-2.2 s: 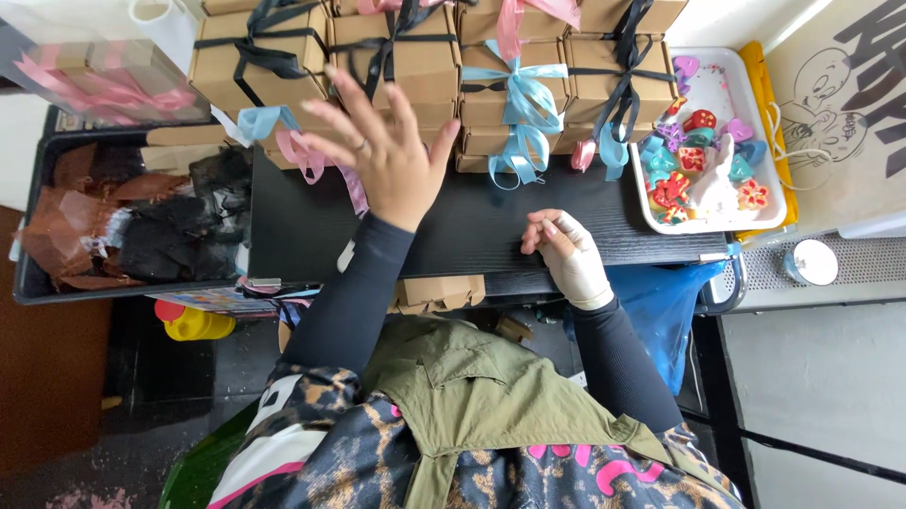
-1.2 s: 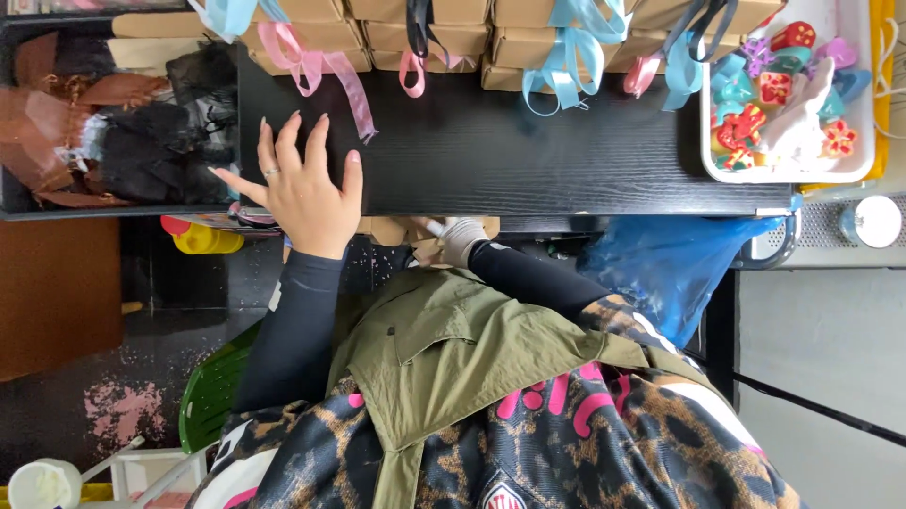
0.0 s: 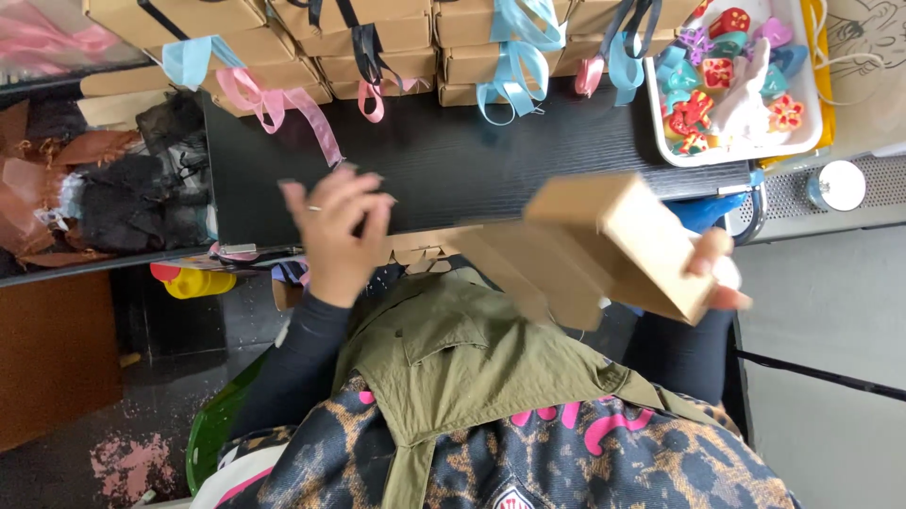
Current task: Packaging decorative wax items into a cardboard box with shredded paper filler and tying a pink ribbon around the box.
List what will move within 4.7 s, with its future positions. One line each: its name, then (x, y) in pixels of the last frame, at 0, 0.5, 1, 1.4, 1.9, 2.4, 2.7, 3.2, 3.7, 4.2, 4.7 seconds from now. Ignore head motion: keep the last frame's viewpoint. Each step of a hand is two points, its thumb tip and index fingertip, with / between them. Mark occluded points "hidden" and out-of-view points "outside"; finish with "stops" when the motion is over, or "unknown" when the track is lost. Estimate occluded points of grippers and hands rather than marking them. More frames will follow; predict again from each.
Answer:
small cardboard box with hinged lid: (602, 247) (502, 186) (469, 135) (475, 130) stops
clump of blue and white shredded paper: hidden hidden hidden hidden hidden hidden (526, 236) (560, 238) (685, 241) (746, 250) (650, 268)
blue plastic bag: (701, 215) (701, 215) (701, 215) (647, 236) (643, 234) (624, 232) (632, 235) (644, 223) (621, 227) (613, 234) (596, 234)
left hand: (382, 204)/(385, 206) (390, 186)/(368, 175) (429, 74)/(418, 52) (451, 179)/(449, 175) (533, 282)/(534, 256) (518, 256)/(521, 224) (523, 258)/(526, 221) (529, 261)/(529, 243) (524, 255)/(528, 246) (519, 250)/(519, 240) (537, 249)/(546, 239)
right hand: (567, 300)/(551, 258) (537, 277)/(594, 174) (633, 240)/(662, 230) (626, 252)/(633, 252) (565, 216)/(548, 214) (529, 255)/(540, 227) (529, 247)/(536, 233) (562, 234)/(554, 230) (720, 240)/(680, 243) (847, 304)/(762, 266) (705, 227)/(667, 265)

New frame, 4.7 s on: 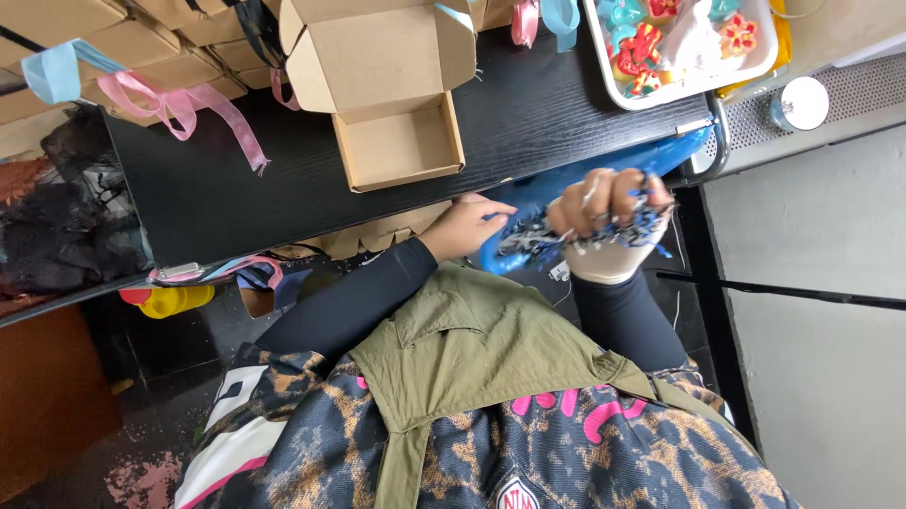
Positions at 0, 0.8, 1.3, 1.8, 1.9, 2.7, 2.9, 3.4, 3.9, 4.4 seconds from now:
clump of blue and white shredded paper: (609, 226) (453, 224) (406, 197) (424, 165) (409, 167) (401, 182) (381, 134) (389, 149) (392, 154) (394, 155)
blue plastic bag: (552, 198) (599, 210) stops
left hand: (505, 221)/(513, 209) (451, 186)/(485, 183) (384, 143)/(393, 133) (399, 158)/(438, 133) (349, 125)/(410, 94) (364, 157)/(390, 119) (394, 134)/(381, 88) (399, 192)/(373, 170) (403, 221)/(370, 183) (407, 206)/(367, 177)
right hand: (660, 174)/(626, 221) (453, 252)/(424, 202) (455, 275)/(484, 235) (417, 166)/(394, 135) (416, 184)/(396, 144) (422, 219)/(422, 172) (456, 212)/(466, 170) (432, 196)/(430, 161) (432, 213)/(433, 167) (432, 210)/(455, 169)

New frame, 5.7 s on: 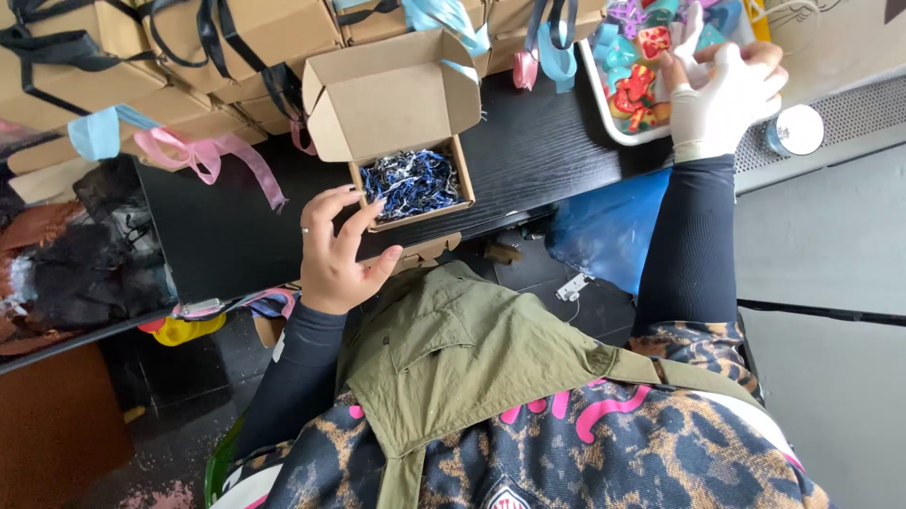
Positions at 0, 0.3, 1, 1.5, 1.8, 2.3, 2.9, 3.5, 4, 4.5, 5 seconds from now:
white wiping cloth: (689, 49) (713, 56) (633, 131) (542, 218) (516, 242) (464, 248) (466, 247) (456, 264) (461, 302) (458, 263) (678, 116)
square red and yellow wax piece: (654, 42) (654, 42) (682, 45) (502, 240) (486, 263) (464, 262) (437, 225) (456, 260) (463, 272) (451, 267) (319, 214)
left hand: (399, 240)/(378, 202) (398, 242)/(376, 204) (390, 240)/(372, 207) (480, 271)/(488, 204) (477, 289)/(492, 231) (461, 282)/(421, 200) (453, 246)/(425, 199) (475, 276)/(445, 234) (475, 299)/(457, 248) (467, 283)/(438, 247) (350, 226)/(301, 202)
right hand: (665, 68)/(705, 61) (746, 42)/(752, 28) (695, 72)/(711, 37) (540, 236)/(509, 205) (509, 263)/(491, 216) (489, 286)/(465, 195) (498, 217)/(466, 189) (495, 258)/(435, 186) (487, 281)/(442, 229) (487, 240)/(434, 209) (679, 97)/(660, 119)

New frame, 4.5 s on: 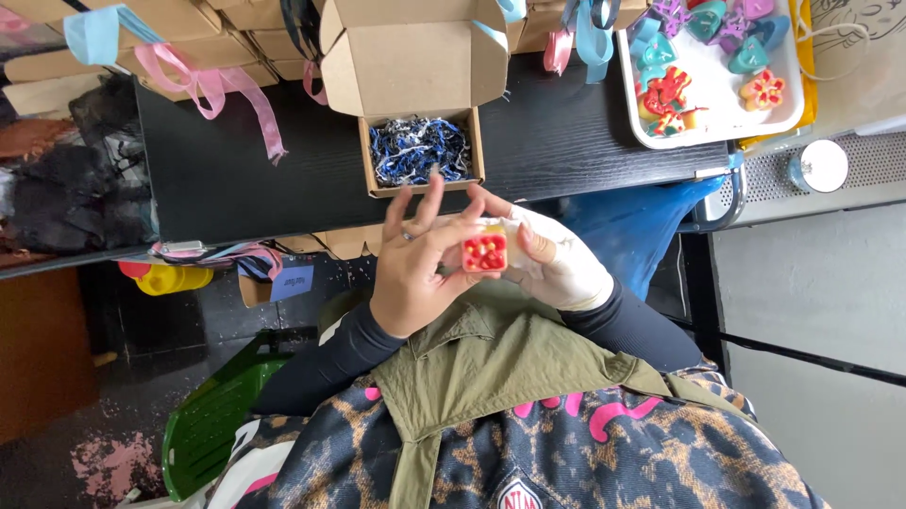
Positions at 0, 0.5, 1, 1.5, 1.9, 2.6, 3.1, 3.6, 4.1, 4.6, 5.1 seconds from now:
white wiping cloth: (512, 243) (738, 133) (772, 120) (800, 109) (559, 201) (454, 213) (476, 220) (464, 218) (464, 259) (460, 260) (482, 238)
square red and yellow wax piece: (484, 252) (362, 171) (343, 154) (346, 165) stops
flower-shaped red and yellow wax piece: (763, 91) (763, 91) (777, 86) (781, 78) (504, 220) (448, 236) (463, 257) (447, 237) (412, 215) (406, 216) (461, 241)
left hand: (494, 271)/(474, 230) (386, 195)/(340, 163) (360, 175)/(322, 154) (368, 175)/(302, 130) (463, 242)/(469, 173) (433, 251)/(405, 152) (461, 287)/(444, 195) (458, 258)/(423, 188) (443, 244)/(404, 177) (438, 236)/(396, 178) (473, 255)/(458, 208)
right hand: (529, 228)/(470, 192) (737, 113)/(711, 135) (782, 104)/(820, 97) (757, 118)/(799, 103) (514, 256)/(528, 197) (478, 245)/(441, 195) (484, 246)/(482, 231) (455, 245)/(474, 233) (437, 271)/(458, 265) (450, 282)/(448, 245) (510, 231)/(457, 183)

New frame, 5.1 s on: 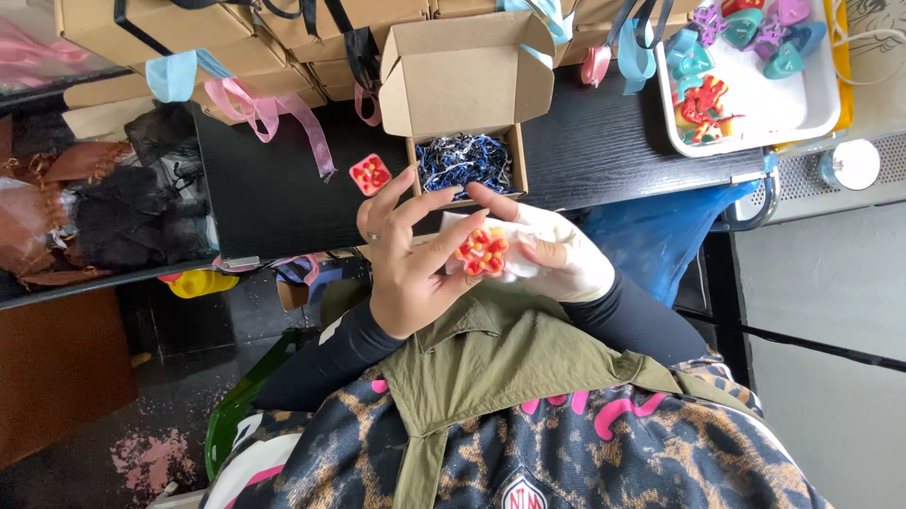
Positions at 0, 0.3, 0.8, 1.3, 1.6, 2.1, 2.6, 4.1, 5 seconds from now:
white wiping cloth: (503, 247) (545, 239) (763, 53) stops
flower-shaped red and yellow wax piece: (481, 250) (451, 248) (346, 211) (338, 206) (349, 205) stops
brown organza pouch: hidden hidden hidden hidden hidden hidden (77, 161) (353, 202) (405, 225)
left hand: (491, 262)/(477, 218) (475, 269)/(445, 211) (371, 223)/(325, 187) (361, 214)/(323, 187) (325, 205)/(282, 174) (142, 184)/(122, 160) (73, 159)/(78, 177) (321, 205)/(323, 175) (389, 278)/(367, 264)
right hand: (530, 240)/(474, 191) (570, 218)/(547, 166) (715, 94)/(811, 24) (574, 145)/(588, 119) (567, 144)/(579, 123) (587, 137)/(597, 120) (591, 138)/(598, 127) (460, 229)/(478, 189) (444, 215)/(441, 173)

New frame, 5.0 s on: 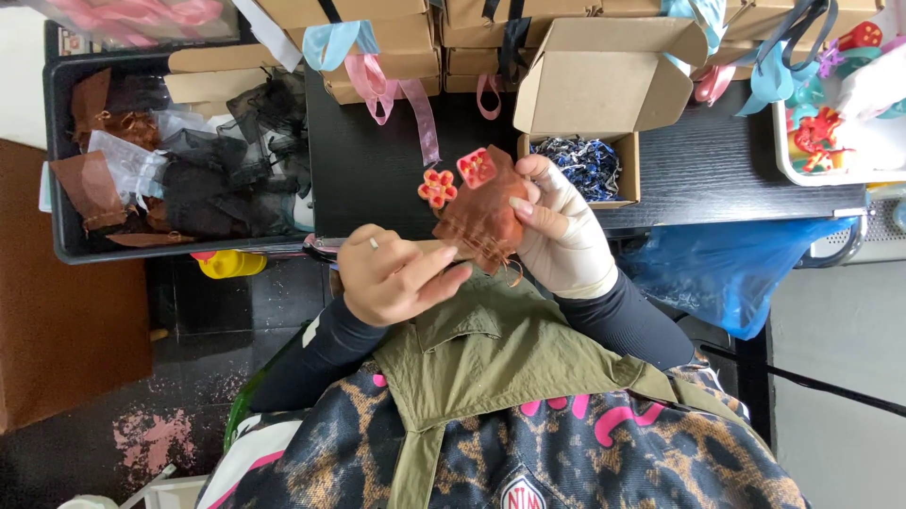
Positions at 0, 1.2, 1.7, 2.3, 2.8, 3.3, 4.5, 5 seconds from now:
square red and yellow wax piece: (477, 167) (477, 167) (477, 167) (482, 204) (487, 236) (513, 256) (540, 284) (523, 268)
brown organza pouch: (484, 215) (451, 301) (461, 315) (450, 262) (443, 254) (486, 261) (539, 272) (525, 266)
left hand: (459, 267)/(449, 249) (450, 264)/(446, 266) (455, 298)/(502, 247) (464, 282)/(462, 251) (454, 265)/(449, 224) (514, 282)/(502, 236) (536, 265)/(547, 245) (496, 213)/(534, 199)
right hand: (522, 209)/(525, 168) (473, 315)/(496, 296) (490, 316)/(523, 304) (472, 192)/(456, 149) (485, 267)/(478, 199) (520, 301)/(516, 238) (559, 274)/(584, 256) (568, 281)/(592, 256)

